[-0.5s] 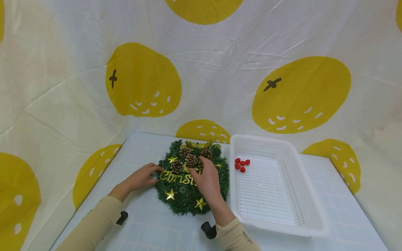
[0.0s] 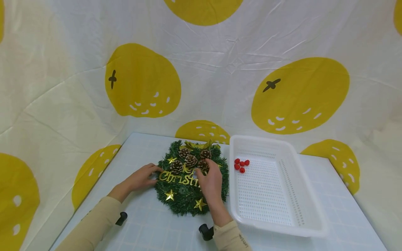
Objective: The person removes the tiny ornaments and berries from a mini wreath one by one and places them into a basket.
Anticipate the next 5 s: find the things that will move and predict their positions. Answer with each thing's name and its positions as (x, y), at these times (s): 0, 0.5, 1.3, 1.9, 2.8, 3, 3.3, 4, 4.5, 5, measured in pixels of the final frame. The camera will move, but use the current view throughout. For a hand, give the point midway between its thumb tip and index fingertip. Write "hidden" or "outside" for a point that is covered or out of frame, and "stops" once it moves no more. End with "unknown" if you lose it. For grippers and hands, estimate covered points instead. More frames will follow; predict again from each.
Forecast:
white-tipped brown pine cone: (203, 166) (202, 167) (201, 166) (202, 165) (202, 164) (202, 163) (202, 162) (202, 161) (202, 160) (199, 157)
right hand: (200, 165) (199, 167) (199, 166) (199, 165) (200, 165) (200, 163) (201, 162) (202, 162) (200, 161) (196, 158)

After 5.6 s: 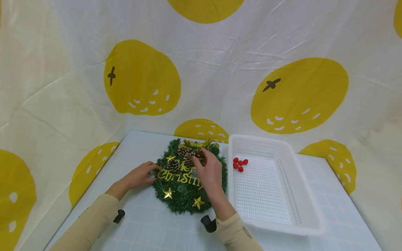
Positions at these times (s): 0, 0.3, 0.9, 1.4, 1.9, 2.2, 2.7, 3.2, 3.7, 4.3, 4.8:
white-tipped brown pine cone: (199, 155) (203, 150) (218, 140) (234, 134) (245, 133) (250, 136) (257, 147) (255, 152) (253, 156) stops
right hand: (196, 153) (201, 148) (214, 137) (231, 132) (243, 131) (250, 134) (257, 146) (256, 152) (254, 156) (254, 153) (249, 142)

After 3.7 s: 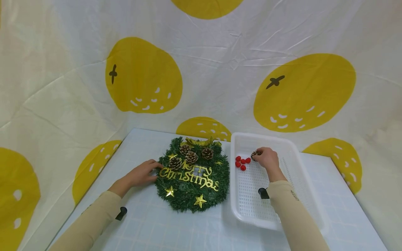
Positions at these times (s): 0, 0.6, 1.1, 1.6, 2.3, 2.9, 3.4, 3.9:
right hand: (257, 155) (256, 152) (251, 140) (236, 129) (211, 131) (197, 139) (192, 147) (190, 154)

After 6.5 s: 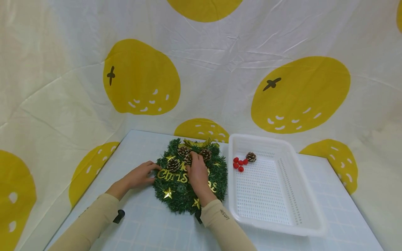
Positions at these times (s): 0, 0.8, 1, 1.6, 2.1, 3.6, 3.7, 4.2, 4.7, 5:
white-tipped brown pine cone: (188, 159) (188, 159) (188, 158) (190, 155) (192, 149) (227, 136) (229, 136) (240, 137) (247, 142) (252, 145)
right hand: (187, 160) (186, 158) (185, 158) (187, 154) (188, 148) (224, 134) (227, 135) (238, 136) (246, 141) (253, 144)

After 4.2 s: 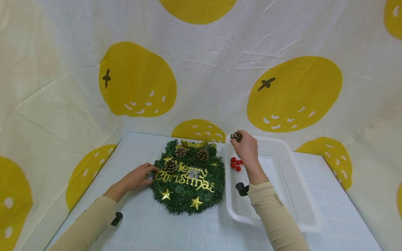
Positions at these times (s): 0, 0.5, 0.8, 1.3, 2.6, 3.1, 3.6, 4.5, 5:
white-tipped brown pine cone: (236, 137) (243, 141) (248, 145) (258, 150) (255, 159) stops
right hand: (234, 136) (242, 140) (249, 144) (259, 151) (260, 154) (258, 145) (243, 135) (201, 138) (184, 146)

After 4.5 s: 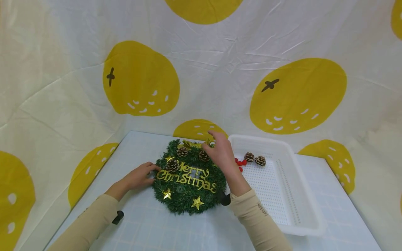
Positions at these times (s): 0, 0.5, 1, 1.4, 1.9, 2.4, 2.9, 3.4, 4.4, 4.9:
white-tipped brown pine cone: (172, 165) (172, 165) (172, 165) (172, 165) (172, 165) (170, 166) (171, 166) (173, 158) (201, 137) (212, 132)
right hand: (204, 138) (187, 146) (174, 154) (170, 162) (171, 165) (166, 168) (166, 168) (171, 157) (197, 135) (208, 131)

